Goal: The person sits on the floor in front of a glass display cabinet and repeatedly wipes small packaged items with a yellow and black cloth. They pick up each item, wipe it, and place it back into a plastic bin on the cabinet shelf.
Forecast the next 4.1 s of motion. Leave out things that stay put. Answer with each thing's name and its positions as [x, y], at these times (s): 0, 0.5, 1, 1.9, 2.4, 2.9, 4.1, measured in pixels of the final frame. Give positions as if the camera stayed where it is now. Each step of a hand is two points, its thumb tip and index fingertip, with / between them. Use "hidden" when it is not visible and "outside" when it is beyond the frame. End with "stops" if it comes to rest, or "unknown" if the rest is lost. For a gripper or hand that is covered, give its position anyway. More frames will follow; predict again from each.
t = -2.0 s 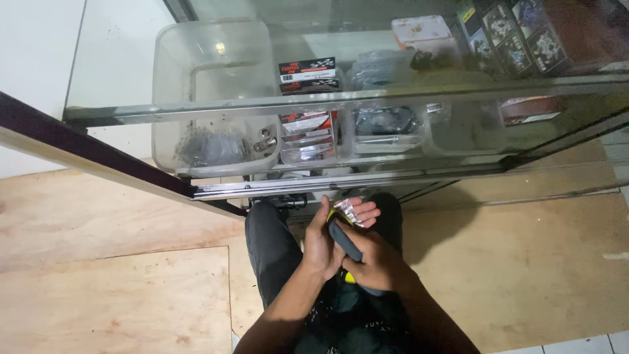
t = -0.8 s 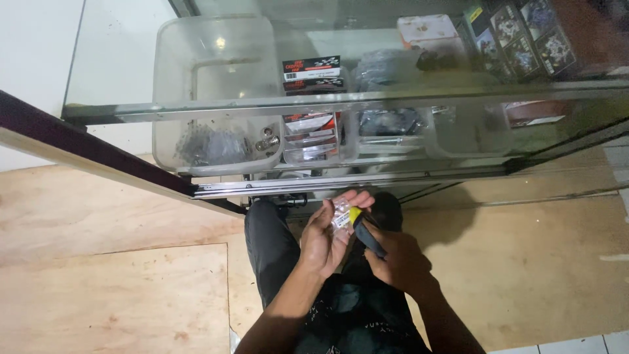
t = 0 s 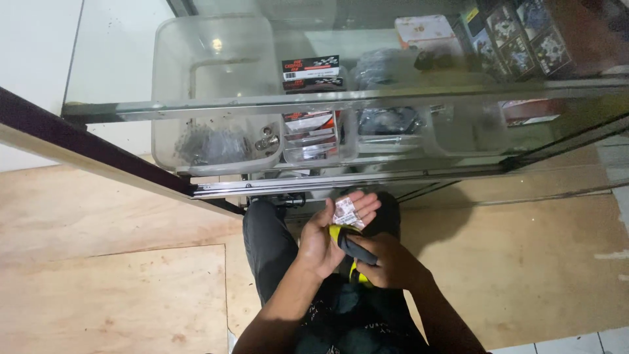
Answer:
yellow and black cloth: [355, 250] [360, 249] [412, 242] [375, 234] [368, 241] [363, 264] [348, 246]
left hand: [325, 197]/[360, 191] [336, 199]/[368, 196] [331, 199]/[365, 198] [331, 203]/[367, 204] [334, 200]/[369, 196] [326, 197]/[364, 197] [320, 190]/[363, 195]
right hand: [357, 262]/[347, 252] [363, 255]/[357, 238] [419, 214]/[422, 224] [374, 251]/[370, 228] [364, 258]/[362, 234] [363, 281]/[358, 269] [345, 267]/[339, 254]

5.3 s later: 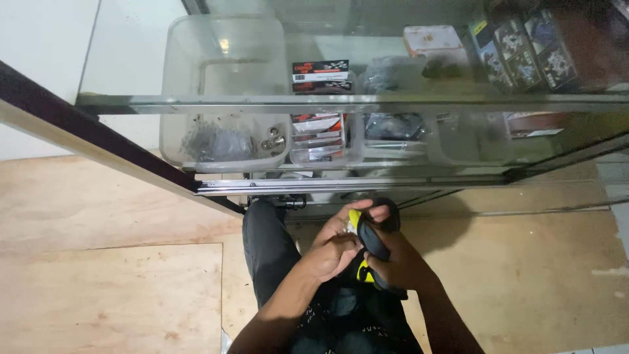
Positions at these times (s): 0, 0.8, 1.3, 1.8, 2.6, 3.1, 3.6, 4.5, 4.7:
yellow and black cloth: [370, 244] [362, 237] [368, 241] [366, 238] [351, 245] [361, 247] [365, 254] [393, 243] [369, 243]
left hand: [357, 252]/[369, 204] [358, 245]/[374, 204] [341, 214]/[367, 203] [342, 209]/[369, 203] [331, 203]/[372, 206] [332, 201]/[372, 199] [344, 226]/[367, 196] [341, 249]/[357, 194] [345, 249]/[356, 198]
right hand: [370, 259]/[358, 233] [359, 256]/[349, 222] [373, 263]/[364, 228] [373, 263]/[362, 225] [356, 269]/[341, 232] [361, 265]/[351, 242] [366, 267]/[359, 257] [387, 253]/[390, 253] [364, 247]/[356, 236]

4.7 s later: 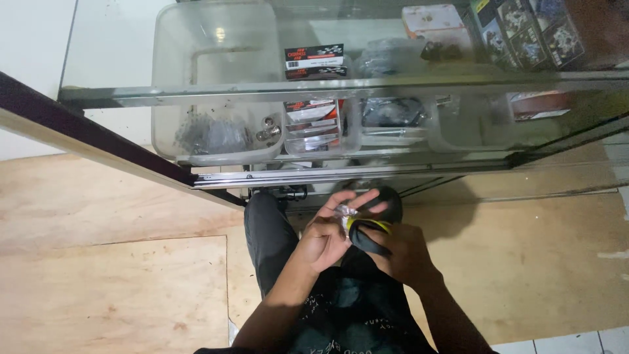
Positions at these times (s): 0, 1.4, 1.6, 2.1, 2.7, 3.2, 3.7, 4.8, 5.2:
yellow and black cloth: [368, 237] [376, 214] [357, 230] [372, 222] [362, 231] [392, 220] [389, 219] [381, 259] [364, 235]
small clear packet with barcode label: [346, 216] [354, 211] [359, 205] [355, 214] [356, 204] [356, 211] [356, 211] [357, 219] [353, 208]
left hand: [343, 244]/[353, 192] [343, 204]/[356, 197] [350, 206]/[363, 193] [347, 206]/[361, 195] [343, 201]/[359, 189] [341, 202]/[358, 193] [342, 211]/[351, 209] [351, 205]/[359, 205] [347, 201]/[352, 196]
right hand: [363, 241]/[354, 230] [369, 235]/[372, 210] [363, 253]/[352, 222] [370, 242]/[371, 220] [364, 251]/[361, 223] [381, 226]/[386, 228] [379, 235]/[385, 222] [385, 264]/[369, 244] [369, 253]/[358, 231]

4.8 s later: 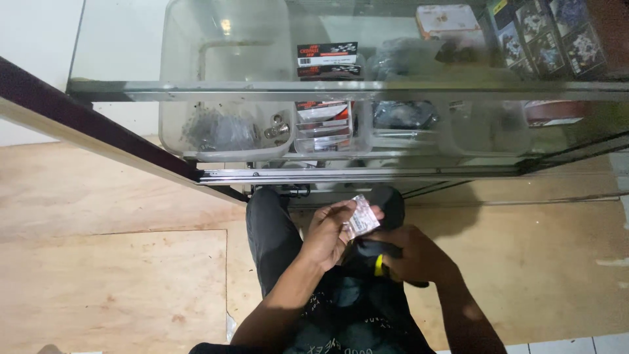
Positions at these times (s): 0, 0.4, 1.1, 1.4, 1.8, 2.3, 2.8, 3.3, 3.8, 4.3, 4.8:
yellow and black cloth: [383, 258] [367, 233] [405, 222] [431, 223] [453, 229] [453, 223] [443, 175] [440, 172] [447, 236] [395, 248] [388, 243]
small clear packet with barcode label: [361, 217] [357, 207] [381, 222] [414, 224] hidden hidden hidden hidden hidden hidden hidden
left hand: [355, 203]/[363, 203] [351, 199]/[356, 194] [371, 221]/[379, 219] [398, 229]/[408, 224] [448, 126]/[498, 97] [451, 91]/[456, 86] [466, 70]/[467, 71] [459, 83]/[469, 62] [339, 183]/[360, 173] [209, 112]/[213, 102] [204, 110]/[209, 98]
right hand: [387, 263]/[371, 243] [372, 252]/[361, 229] [386, 226]/[396, 221] [415, 221]/[425, 229] [436, 220]/[444, 219] [437, 217]/[441, 207] [439, 185]/[435, 162] [435, 189]/[433, 161] [438, 237]/[455, 201] [391, 254]/[390, 238] [382, 251]/[383, 238]

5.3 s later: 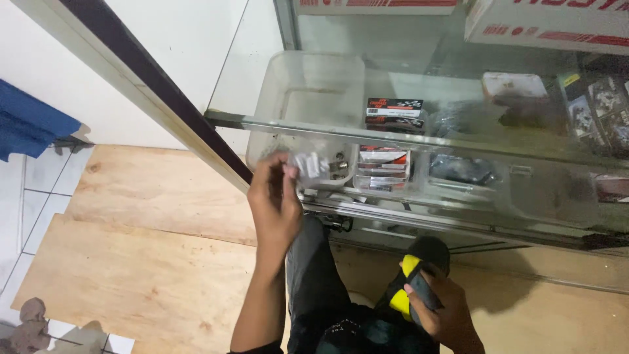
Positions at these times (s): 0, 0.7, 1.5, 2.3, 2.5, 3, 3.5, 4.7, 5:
yellow and black cloth: [417, 288] [408, 280] [409, 285] [404, 246] [393, 260] [396, 259] [400, 251] stops
small clear packet with barcode label: [310, 167] hidden hidden [388, 230] [390, 230] [388, 230] [387, 245] [382, 240] [384, 241]
left hand: [293, 169]/[295, 157] [281, 159]/[285, 138] [283, 141]/[286, 135] [384, 231]/[402, 212] [373, 221]/[396, 208] [381, 230]/[408, 222] [376, 224]/[414, 222] [360, 213]/[402, 216] [362, 215]/[402, 215]
right hand: [409, 294]/[406, 277] [401, 286]/[398, 264] [400, 289]/[400, 276] [392, 264]/[395, 235] [392, 280]/[394, 249] [399, 284]/[391, 244] [399, 277]/[399, 239] stops

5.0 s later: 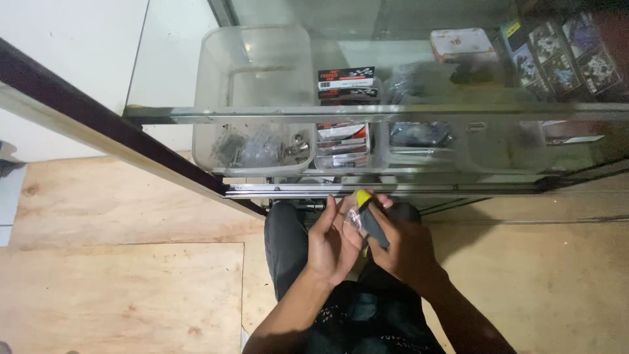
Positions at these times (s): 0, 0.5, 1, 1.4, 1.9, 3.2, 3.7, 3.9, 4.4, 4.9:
yellow and black cloth: [371, 219] [374, 220] [374, 218] [368, 223] [366, 233] [380, 280] [373, 226] [370, 231] [363, 249] [361, 236]
small clear packet with barcode label: [356, 216] [359, 219] [359, 216] [361, 204] [370, 203] [372, 213] [355, 214] [354, 219] [366, 210] [365, 207]
left hand: [330, 193]/[371, 187] [332, 196]/[371, 191] [333, 197]/[366, 189] [331, 197]/[370, 190] [333, 200]/[370, 193] [369, 215]/[385, 220] [345, 206]/[369, 187] [342, 205]/[371, 190] [345, 203]/[374, 188] [339, 200]/[373, 186]
right hand: [376, 243]/[370, 211] [372, 238]/[366, 203] [374, 240]/[374, 205] [374, 247]/[371, 211] [373, 245]/[366, 225] [373, 224]/[382, 203] [371, 244]/[371, 217] [375, 247]/[370, 218] [369, 261]/[360, 238] [369, 260]/[353, 230]

